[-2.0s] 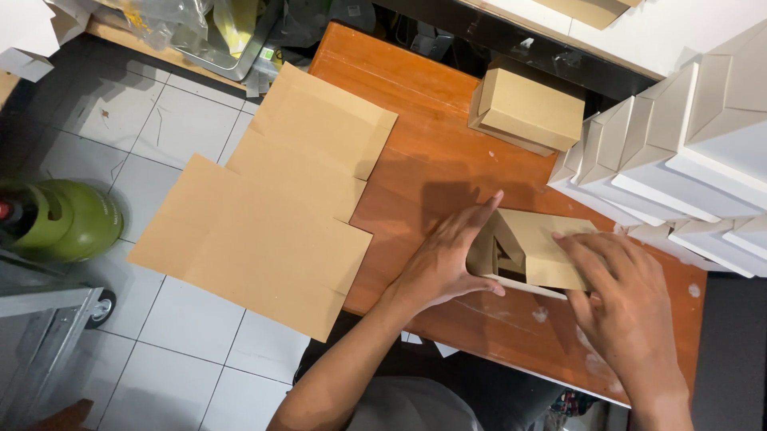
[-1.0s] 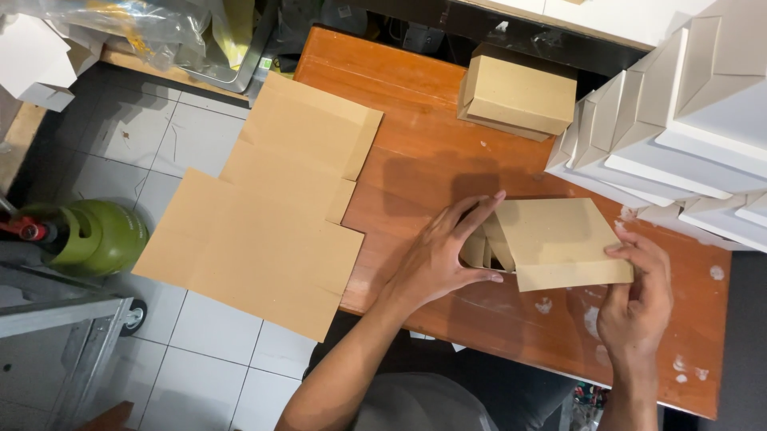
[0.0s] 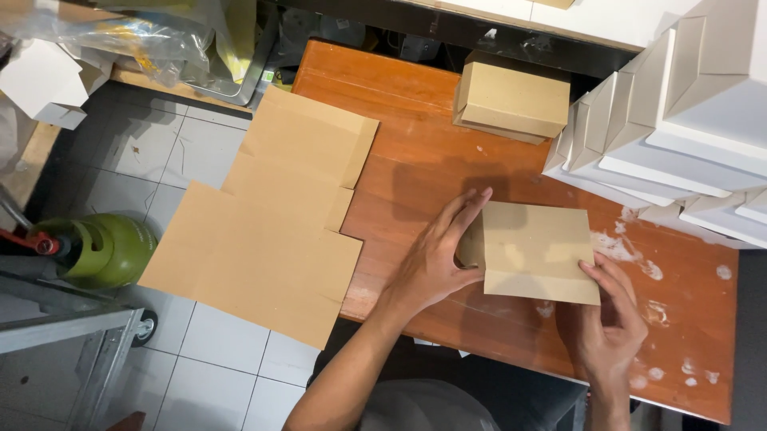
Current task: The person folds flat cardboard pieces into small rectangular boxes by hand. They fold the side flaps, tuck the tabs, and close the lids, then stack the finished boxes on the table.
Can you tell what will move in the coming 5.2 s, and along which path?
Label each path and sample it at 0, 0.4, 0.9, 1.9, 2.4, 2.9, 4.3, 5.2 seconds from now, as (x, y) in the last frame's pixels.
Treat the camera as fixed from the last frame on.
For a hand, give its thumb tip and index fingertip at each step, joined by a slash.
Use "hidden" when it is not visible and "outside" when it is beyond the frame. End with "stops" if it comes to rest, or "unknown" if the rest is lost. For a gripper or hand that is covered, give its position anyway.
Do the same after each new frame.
brown cardboard box with tuck-in lid: (531, 250) (531, 240) (541, 235) (569, 230) (572, 229) (568, 229) (551, 234) (540, 233)
left hand: (484, 273)/(488, 189) (471, 256)/(504, 227) (510, 269)/(516, 212) (541, 250)/(522, 204) (529, 254)/(512, 204) (503, 245)/(518, 216) (495, 256)/(500, 224) (478, 250)/(489, 205)
right hand: (585, 287)/(584, 267) (567, 293)/(572, 267) (557, 293)/(582, 258) (588, 290)/(597, 259) (594, 275)/(610, 254) (615, 285)/(610, 248) (577, 289)/(590, 266) (571, 290)/(580, 265)

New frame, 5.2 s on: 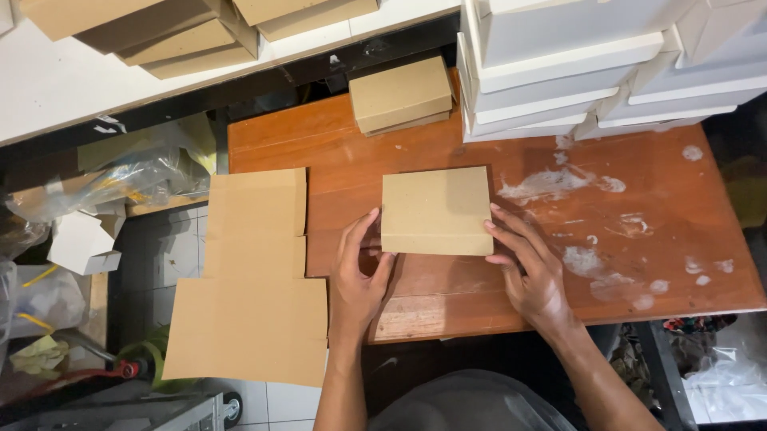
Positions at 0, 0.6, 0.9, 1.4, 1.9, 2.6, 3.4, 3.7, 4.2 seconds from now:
brown cardboard box with tuck-in lid: (436, 212) (431, 210) (428, 210) (421, 208) (403, 219) (388, 232) (404, 235) (401, 233) (390, 229)
left hand: (393, 250)/(376, 210) (395, 244)/(376, 230) (400, 245)/(375, 226) (397, 240)/(369, 228) (380, 258)/(361, 251) (387, 269)/(376, 260) (397, 266)/(370, 260) (391, 263)/(353, 253) (382, 278)/(357, 248)
right hand: (488, 251)/(485, 225) (470, 253)/(466, 229) (449, 249)/(459, 230) (446, 247)/(448, 214) (452, 252)/(447, 228) (435, 267)/(435, 239) (471, 253)/(444, 234) (468, 256)/(442, 236) (441, 258)/(437, 230)

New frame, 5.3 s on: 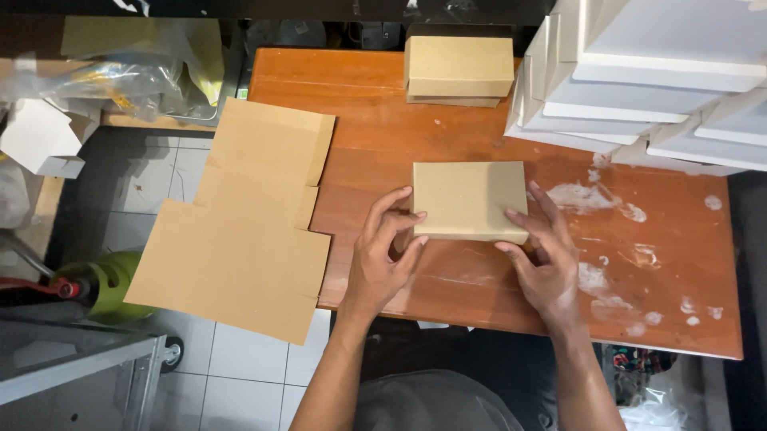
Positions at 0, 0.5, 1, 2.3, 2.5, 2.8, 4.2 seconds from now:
brown cardboard box with tuck-in lid: (470, 201) (486, 202) (512, 208) (537, 210) (536, 209) (536, 208) (523, 207)
left hand: (425, 236)/(424, 218) (436, 231)/(435, 215) (470, 239)/(488, 203) (494, 250)/(491, 203) (495, 247)/(491, 201) (493, 245)/(490, 201) (489, 247)/(490, 204)
right hand: (499, 238)/(510, 211) (525, 248)/(537, 207) (546, 257)/(567, 230) (555, 261)/(582, 239) (558, 261)/(580, 243) (553, 261)/(576, 248) (557, 258)/(564, 251)

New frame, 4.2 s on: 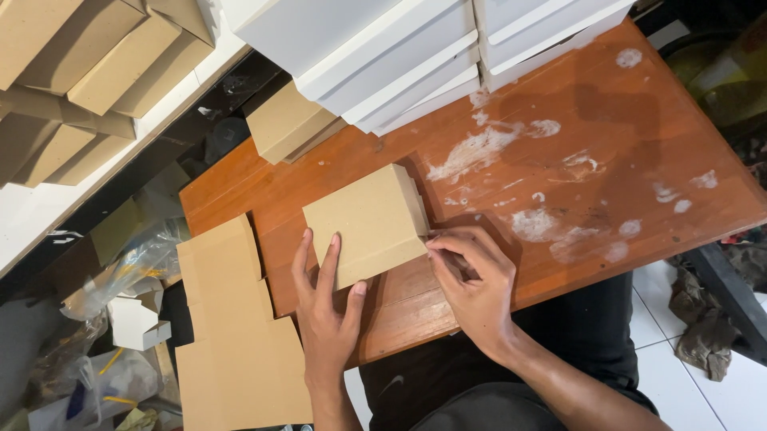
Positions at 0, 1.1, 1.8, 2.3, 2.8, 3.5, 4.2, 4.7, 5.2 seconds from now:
brown cardboard box with tuck-in lid: (366, 225) (344, 232) (331, 234) (344, 218) (333, 241) (329, 258) (326, 247) (330, 231) (334, 230)
left hand: (360, 279)/(338, 240) (341, 290)/(315, 252) (319, 280)/(291, 252) (308, 286)/(274, 269) (290, 310)/(283, 281) (291, 299)/(289, 274) (313, 283)/(296, 259) (316, 276)/(298, 251) (318, 274)/(300, 249)
right hand: (431, 251)/(427, 243) (399, 249)/(393, 227) (387, 245)/(377, 220) (429, 212)/(421, 208) (411, 235)/(404, 207) (394, 255)/(372, 237) unknown

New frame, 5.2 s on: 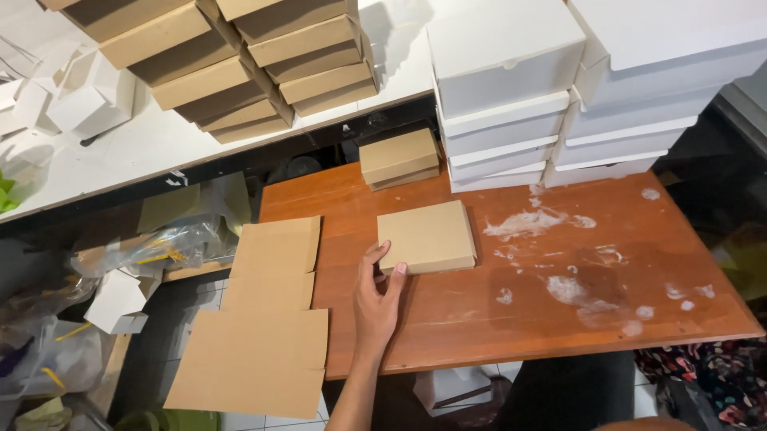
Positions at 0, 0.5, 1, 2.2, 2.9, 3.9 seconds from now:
brown cardboard box with tuck-in lid: (425, 238) (423, 243) (421, 243) (419, 249) (426, 243) (366, 207)
closed brown cardboard box: (399, 159) (397, 159) (400, 157) (400, 174) (400, 185) (400, 185)
left hand: (403, 265)/(390, 246) (395, 270)/(387, 251) (386, 265)/(381, 248) (384, 269)/(378, 250) (378, 265)/(379, 248) (317, 226)/(310, 207)
right hand: outside (366, 204)/(366, 174) (366, 197)/(366, 167) (391, 198)/(353, 165) (442, 266)/(457, 221) (407, 247)/(422, 194)

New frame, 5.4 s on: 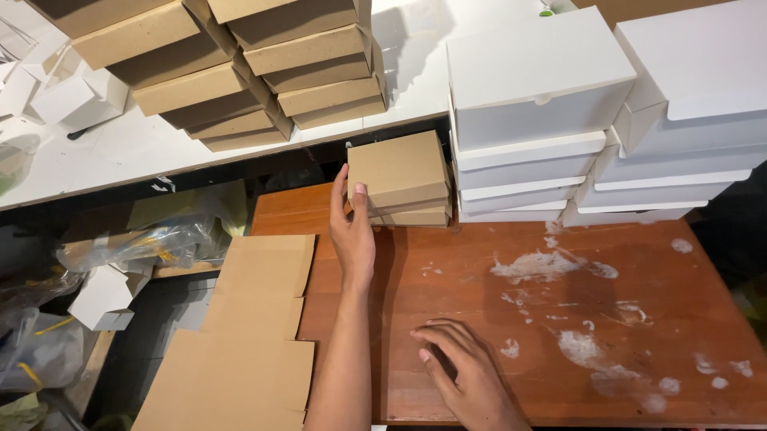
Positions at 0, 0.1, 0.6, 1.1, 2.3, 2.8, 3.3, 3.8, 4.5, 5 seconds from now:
flat brown cardboard box blank: (246, 335) (246, 335) (246, 335) (252, 339) (424, 396) (426, 337) (424, 349) (422, 360) (429, 380) (430, 386)
left hand: (357, 188)/(346, 166) (357, 188)/(347, 167) (325, 219)/(318, 191) (173, 372)/(146, 369) outside (311, 326)/(314, 294) (369, 247)/(377, 235) (375, 259)/(377, 246) (383, 269)/(386, 269) (388, 275)/(380, 281)
right hand: (423, 350)/(414, 337) (422, 351)/(412, 339) (416, 354)/(407, 342) (418, 362)/(406, 351) (467, 324)/(500, 272) (456, 246)/(455, 223) (435, 246)/(423, 234) (436, 255)/(431, 248) (436, 270)/(447, 285) (426, 274)/(424, 272)

